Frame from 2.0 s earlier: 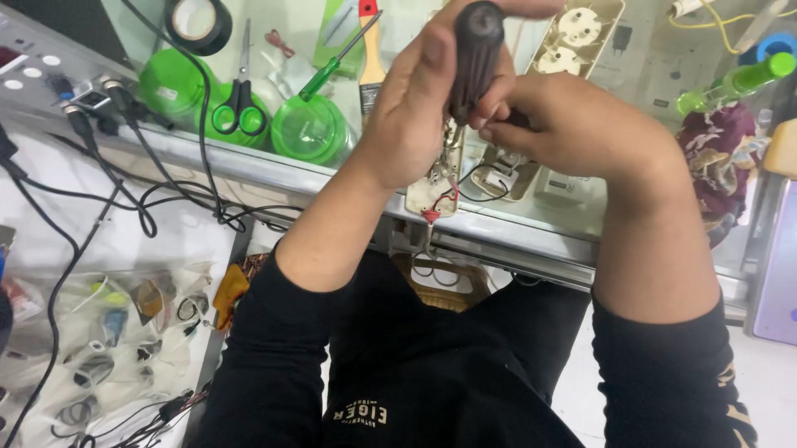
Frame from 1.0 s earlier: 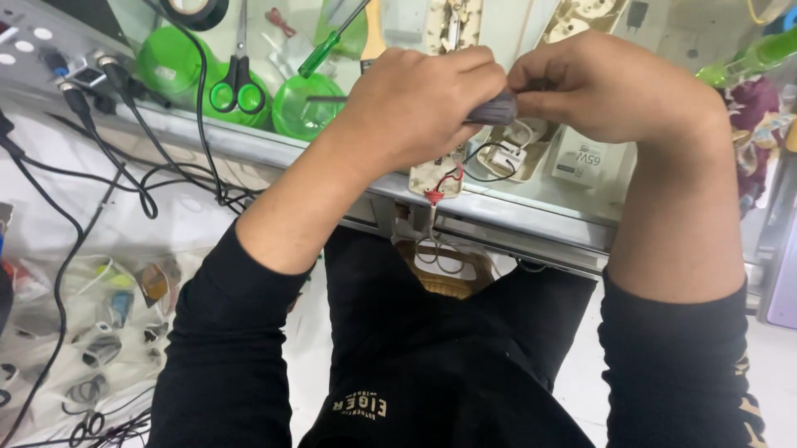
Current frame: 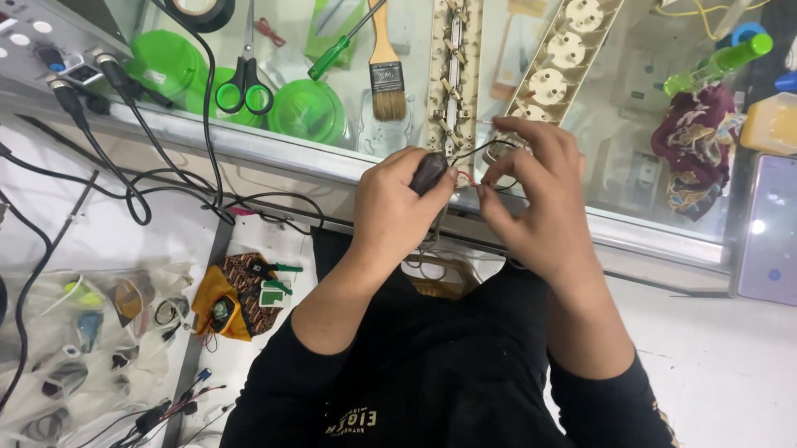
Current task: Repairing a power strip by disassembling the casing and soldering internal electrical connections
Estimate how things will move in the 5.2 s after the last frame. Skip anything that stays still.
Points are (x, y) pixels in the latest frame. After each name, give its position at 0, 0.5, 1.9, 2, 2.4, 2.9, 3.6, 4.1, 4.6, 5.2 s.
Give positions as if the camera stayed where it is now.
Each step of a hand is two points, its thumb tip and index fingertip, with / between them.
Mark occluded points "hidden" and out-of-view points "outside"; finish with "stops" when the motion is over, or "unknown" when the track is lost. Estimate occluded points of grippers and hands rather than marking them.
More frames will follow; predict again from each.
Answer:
dark-handled screwdriver: (428, 173) (436, 172) (401, 225) (397, 222) (420, 224) (387, 213) (401, 210) (418, 218) (411, 245) (390, 204)
power strip base with metal contacts and wires: (455, 68) (449, 69) (431, 72) (429, 71) (436, 71) (444, 83) (428, 91) (428, 92) (432, 86) (437, 96)
left hand: (453, 171)/(432, 184) (453, 174)/(424, 187) (425, 218)/(424, 220) (425, 214)/(420, 218) (432, 204)/(422, 212) (415, 214)/(400, 200) (429, 216)/(412, 205) (434, 216)/(434, 189) (440, 236)/(433, 243) (411, 188)/(404, 182)
right hand: (485, 188)/(492, 186) (502, 130)/(497, 105) (462, 167)/(444, 97) (461, 159)/(441, 106) (458, 165)/(439, 112) (491, 162)/(441, 138) (458, 168)/(458, 164) (460, 163)/(466, 151) (471, 154)/(480, 151) (475, 133)/(496, 113)

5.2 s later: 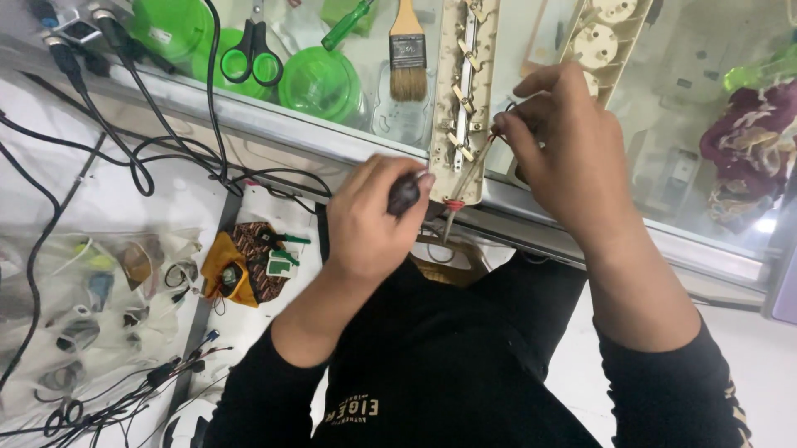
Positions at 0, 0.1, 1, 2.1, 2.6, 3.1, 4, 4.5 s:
dark-handled screwdriver: (403, 194) (423, 179) (475, 140) (482, 134) (469, 135) stops
power strip base with metal contacts and wires: (466, 77) (467, 78) (483, 60) (492, 94) (493, 84) stops
left hand: (427, 178)/(420, 171) (449, 175)/(451, 144) (478, 156)/(477, 124) (473, 153)/(477, 123) (463, 154)/(478, 118) stops
right hand: (503, 120)/(530, 99) (513, 119)/(527, 116) (504, 143)/(511, 132) (520, 139)/(525, 142) (515, 139)/(521, 143) (516, 135)/(519, 141) (512, 131)/(516, 139) (507, 144)/(512, 156)

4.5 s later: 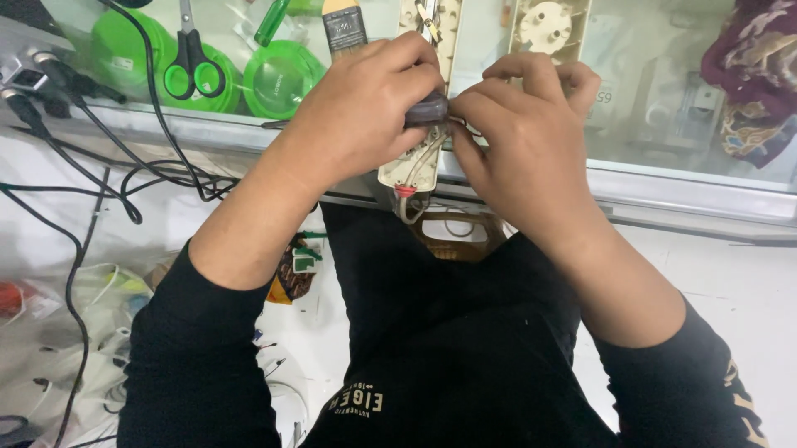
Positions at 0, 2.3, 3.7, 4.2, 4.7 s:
dark-handled screwdriver: (423, 109) hidden (401, 42) hidden hidden
power strip base with metal contacts and wires: (432, 44) (418, 132) hidden hidden hidden
left hand: (419, 127)/(427, 90) outside/(438, 44) outside outside outside
right hand: (457, 111)/(464, 124) (454, 103)/(454, 112) (479, 77)/(476, 69) (483, 54)/(523, 71) (464, 44)/(481, 61)

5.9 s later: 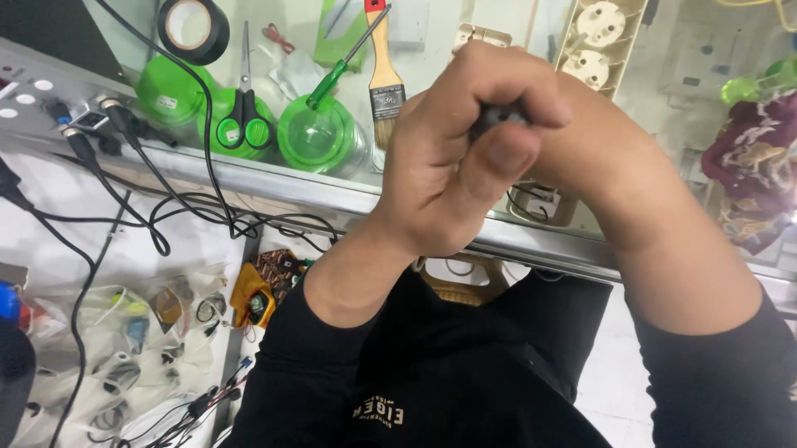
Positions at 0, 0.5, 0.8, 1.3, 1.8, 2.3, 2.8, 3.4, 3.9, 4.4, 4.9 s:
dark-handled screwdriver: (498, 119) (512, 79) (506, 103) (495, 97) (485, 91) (500, 110) (515, 129) (507, 121) (488, 138) (488, 140) (356, 123)
power strip base with metal contacts and wires: (483, 40) (484, 38) (447, 200) (442, 200) (450, 184) (477, 51) (454, 193) (445, 168) (462, 142) (458, 160) (452, 133)
left hand: (522, 148)/(552, 114) (534, 88)/(571, 59) (512, 39)/(529, 125) (476, 66)/(500, 130) (486, 43)/(512, 102) (542, 116)/(561, 154) (522, 48)/(546, 81) (530, 33)/(526, 46) (514, 115)/(479, 176) (472, 115)/(504, 133) (402, 42)/outside
right hand: (468, 116)/(465, 130) (500, 111)/(496, 121) (461, 136)/(459, 152) (460, 159)/(449, 120) (473, 124)/(473, 103) (466, 160)/(458, 144) (474, 137)/(484, 137) (463, 150)/(460, 126) (458, 153)/(445, 115) (453, 155)/(439, 119) (479, 132)/(468, 104)

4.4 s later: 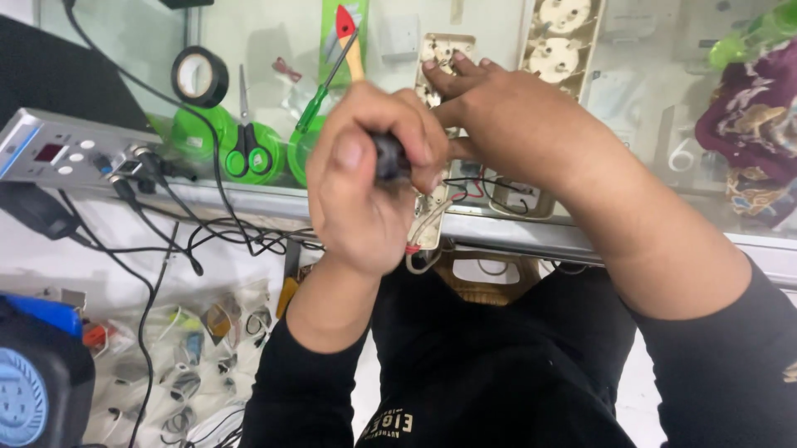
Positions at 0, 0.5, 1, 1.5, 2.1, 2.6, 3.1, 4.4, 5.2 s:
dark-handled screwdriver: (389, 157) (262, 159) (398, 223) (403, 218) (356, 251) (389, 266) (381, 268) (412, 296) (431, 280)
power strip base with metal contacts and wires: (438, 168) (421, 144) (433, 134) (430, 135) (416, 148) (418, 151) (416, 150) (402, 147) (455, 156)
power strip cover with round sockets: (553, 65) (553, 65) (553, 65) (553, 65) (553, 65) (540, 91) (532, 100) (578, 125) (578, 125)
left hand: (358, 139)/(413, 147) (285, 89)/(247, 60) (438, 227)/(418, 162) (439, 228)/(409, 168) (381, 240)/(374, 221) (423, 269)/(404, 230) (412, 259)/(399, 225) (426, 265)/(424, 259) (464, 268)/(468, 246)
right hand: (431, 164)/(417, 131) (444, 140)/(432, 116) (459, 183)/(479, 181) (469, 185)/(477, 183) (526, 129)/(517, 116) (500, 183)/(500, 167) (534, 158)/(532, 159) (589, 181)/(550, 156) (525, 231)/(528, 230)

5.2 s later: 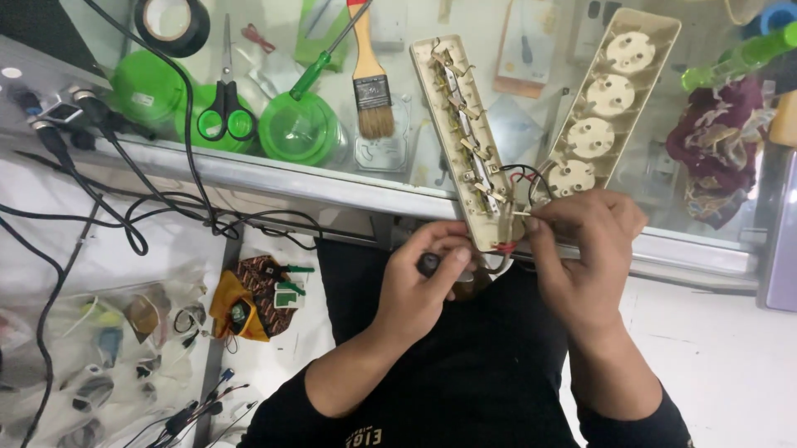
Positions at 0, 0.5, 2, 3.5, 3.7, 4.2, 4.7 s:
dark-handled screwdriver: (428, 264) (474, 255) (454, 222) (450, 180) (462, 179) (341, 172) (337, 156)
power strip base with metal contacts and wires: (466, 139) (452, 164) (513, 104) (520, 123) (531, 113) (520, 129) (518, 111)
left hand: (465, 252)/(465, 231) (517, 249)/(506, 262) (467, 187)/(462, 167) (482, 169)/(488, 128) (491, 174)/(490, 123) (450, 147)/(485, 128) (430, 103)/(463, 111)
right hand: (530, 217)/(535, 216) (532, 206)/(539, 214) (532, 162)/(542, 148) (521, 176)/(553, 142) (543, 170)/(534, 166) (512, 131)/(510, 108) (523, 115)/(515, 83)

